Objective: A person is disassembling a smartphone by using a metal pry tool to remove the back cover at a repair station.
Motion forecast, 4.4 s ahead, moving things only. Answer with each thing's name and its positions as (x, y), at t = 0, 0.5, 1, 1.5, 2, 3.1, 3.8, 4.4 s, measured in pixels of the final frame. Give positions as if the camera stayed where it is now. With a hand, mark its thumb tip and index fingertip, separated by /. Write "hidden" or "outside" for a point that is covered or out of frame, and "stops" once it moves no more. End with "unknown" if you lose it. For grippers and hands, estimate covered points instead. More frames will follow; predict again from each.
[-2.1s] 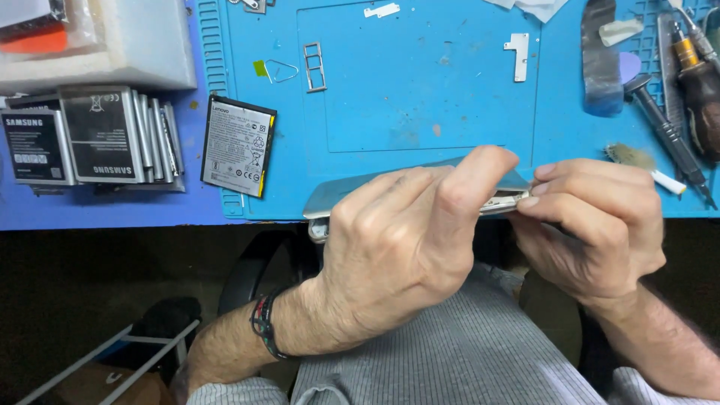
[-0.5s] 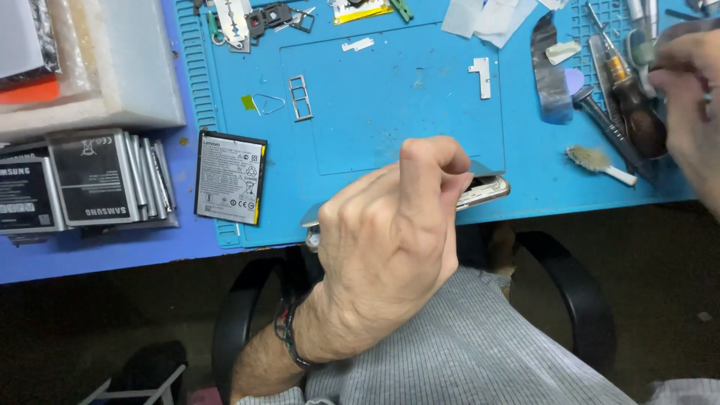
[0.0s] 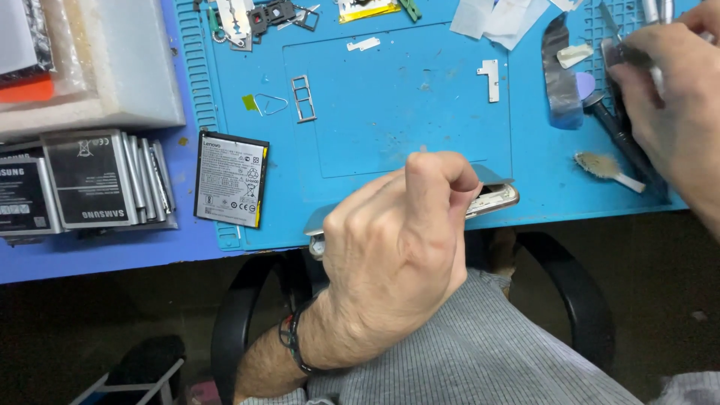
phone back cover: (407, 194) (406, 204) (412, 209) (410, 214) (404, 207) (399, 190) (402, 190) (400, 197)
smartphone body: (414, 220) (411, 228) (416, 234) (413, 237) (408, 231) (407, 225) (407, 224) (413, 222)
metal pry tool: (616, 32) (616, 32) (616, 32) (636, 43) (672, 178) (616, 206) (616, 193) (618, 186)
left hand: (448, 178)/(457, 185) (456, 183)/(455, 193) (465, 186)/(462, 199) (466, 185)/(461, 200) (468, 182)/(464, 183) (454, 178)/(471, 165) (471, 180)/(473, 166) (460, 174)/(465, 160)
right hand: (626, 61)/(638, 46) (670, 60)/(679, 52) (634, 44)/(652, 58) (633, 68)/(653, 65) (675, 179)/(630, 174) (590, 201)/(585, 202) (552, 185)/(570, 186) (548, 179)/(554, 187)

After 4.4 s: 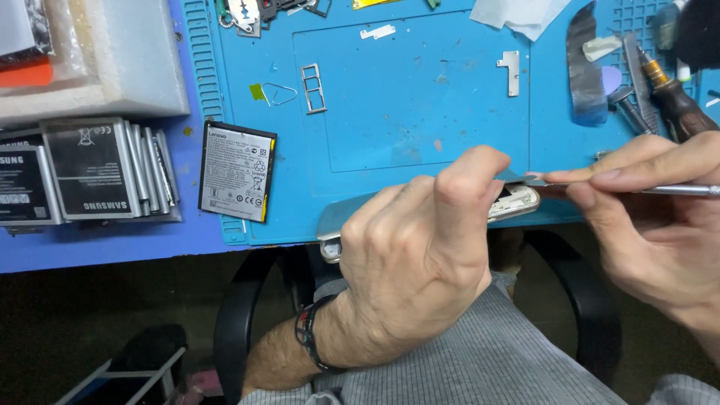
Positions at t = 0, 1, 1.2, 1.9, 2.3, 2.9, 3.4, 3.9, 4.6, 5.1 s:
left hand: (485, 173)/(493, 159) (468, 192)/(479, 193) (470, 193)/(482, 194) (460, 191)/(483, 194) (462, 189)/(486, 195) (466, 183)/(484, 196) (457, 190)/(487, 185) (451, 191)/(489, 183) (440, 193)/(491, 173) (460, 173)/(497, 171)
right hand: (572, 179)/(579, 187) (584, 187)/(596, 181) (574, 191)/(604, 188) (613, 170)/(589, 173) (575, 175)/(568, 188) (574, 185)/(614, 182) (563, 177)/(600, 182) (579, 167)/(616, 176) (554, 174)/(595, 174) (584, 171)/(591, 191)

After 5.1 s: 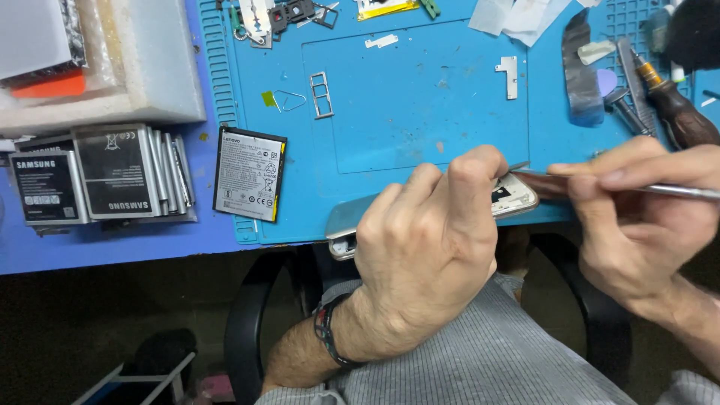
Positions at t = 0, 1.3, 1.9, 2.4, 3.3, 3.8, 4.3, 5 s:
phone back cover: (425, 195) (422, 188) (419, 185) (417, 181) (416, 180) (416, 184) stops
metal pry tool: (647, 187) (613, 213) (603, 212) (599, 213) (630, 218) (581, 214) (565, 217) (561, 224)
left hand: (456, 170)/(492, 167) (427, 184)/(449, 165) (410, 173)/(450, 130) (398, 174)/(444, 134) (399, 170)/(437, 150) (435, 164)/(437, 153) (437, 164)/(428, 158) (436, 169)/(431, 165)
right hand: (579, 169)/(587, 188) (591, 200)/(600, 188) (585, 208)/(605, 206) (585, 209)/(605, 208) (605, 246)/(612, 193) (530, 204)/(550, 202) (495, 195)/(493, 191) (503, 201)/(495, 195)

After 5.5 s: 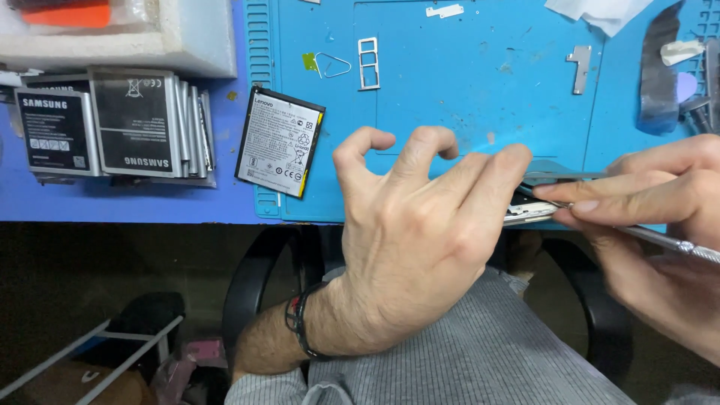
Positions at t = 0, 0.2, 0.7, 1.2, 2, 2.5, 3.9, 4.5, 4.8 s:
phone back cover: (484, 177) (486, 176) (487, 174) (493, 184) (492, 191) (493, 185) (493, 188) stops
metal pry tool: (636, 231) (631, 233) (635, 232) (660, 236) (674, 255) (694, 220) (688, 212) (691, 208) (685, 200)
left hand: (473, 148)/(506, 168) (477, 165)/(491, 191) (485, 156)/(508, 165) (565, 210)/(555, 148) (532, 178)/(543, 188) (553, 152)/(578, 108) (570, 173)/(573, 112) (564, 177)/(571, 98) (562, 177)/(572, 99)
right hand: (559, 197)/(553, 185) (561, 198)/(556, 189) (561, 194)/(553, 185) (562, 201)/(592, 202) (560, 220)/(581, 209) (626, 207)/(612, 192) (600, 195)/(633, 196) (598, 195)/(635, 193) (595, 184)/(617, 181)

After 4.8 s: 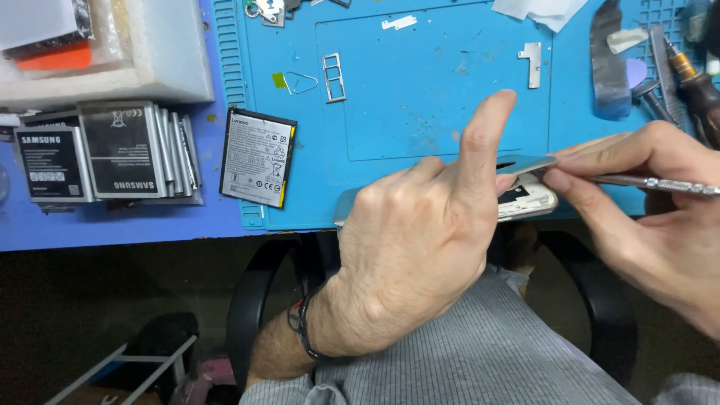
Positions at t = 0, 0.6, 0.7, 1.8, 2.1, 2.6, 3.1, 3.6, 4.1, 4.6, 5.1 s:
phone back cover: (446, 187) (443, 194) (443, 194) (423, 177) (419, 176) (421, 173) (421, 178) (421, 185) (490, 135) (352, 124) (274, 145)
smartphone body: (450, 217) (451, 217) (454, 217) (447, 207) (446, 207) (449, 207) (448, 208) (447, 216) (467, 218) (439, 217) (451, 216)
metal pry tool: (630, 181) (630, 226) (630, 226) (613, 217) (609, 217) (612, 220) (597, 208) (586, 226) (566, 250) (524, 247) (579, 236)
left hand: (511, 168)/(504, 95) (488, 168)/(510, 158) (491, 173)/(492, 168) (396, 182)/(407, 182) (391, 176)/(402, 183) (391, 175)/(403, 182) (397, 179)/(402, 186) (402, 191)/(407, 192) (439, 152)/(454, 154) (283, 157)/(289, 126) (227, 178)/(196, 102)
right hand: (549, 173)/(568, 168) (550, 192)/(579, 187) (549, 194)/(578, 191) (550, 196)/(566, 182) (550, 195)/(564, 185) (553, 195)/(563, 190) (530, 205)/(537, 189) (515, 214)/(525, 196) (505, 173)/(519, 182) (485, 190)/(487, 194) (528, 189)/(547, 194)

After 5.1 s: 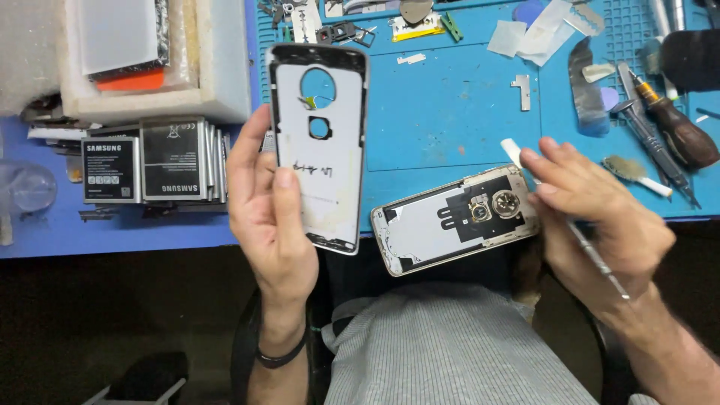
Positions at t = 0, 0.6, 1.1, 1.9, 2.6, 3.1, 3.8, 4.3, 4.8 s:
phone back cover: (317, 149) (368, 130) (391, 137) (418, 148) (355, 193) (225, 246) (255, 221) (280, 152) (299, 147)
Lenovo battery: (269, 144) (269, 144) (269, 144) (269, 144) (269, 144) (277, 172) (410, 124) (589, 100) (526, 132)
left hand: (281, 172)/(258, 114) (322, 149)/(309, 108) (351, 157)/(326, 105) (370, 163)/(364, 104) (335, 230)/(341, 176) (198, 277)/(202, 223) (232, 247)/(222, 198) (258, 171)/(244, 127) (256, 158)/(233, 133)
right hand: (525, 189)/(542, 190) (627, 139)/(614, 155) (448, 184)/(443, 141) (463, 169)/(457, 141) (443, 156)/(422, 169) (298, 218)/(269, 142) (434, 170)/(423, 71) (588, 169)/(587, 150) (524, 200)/(549, 90)

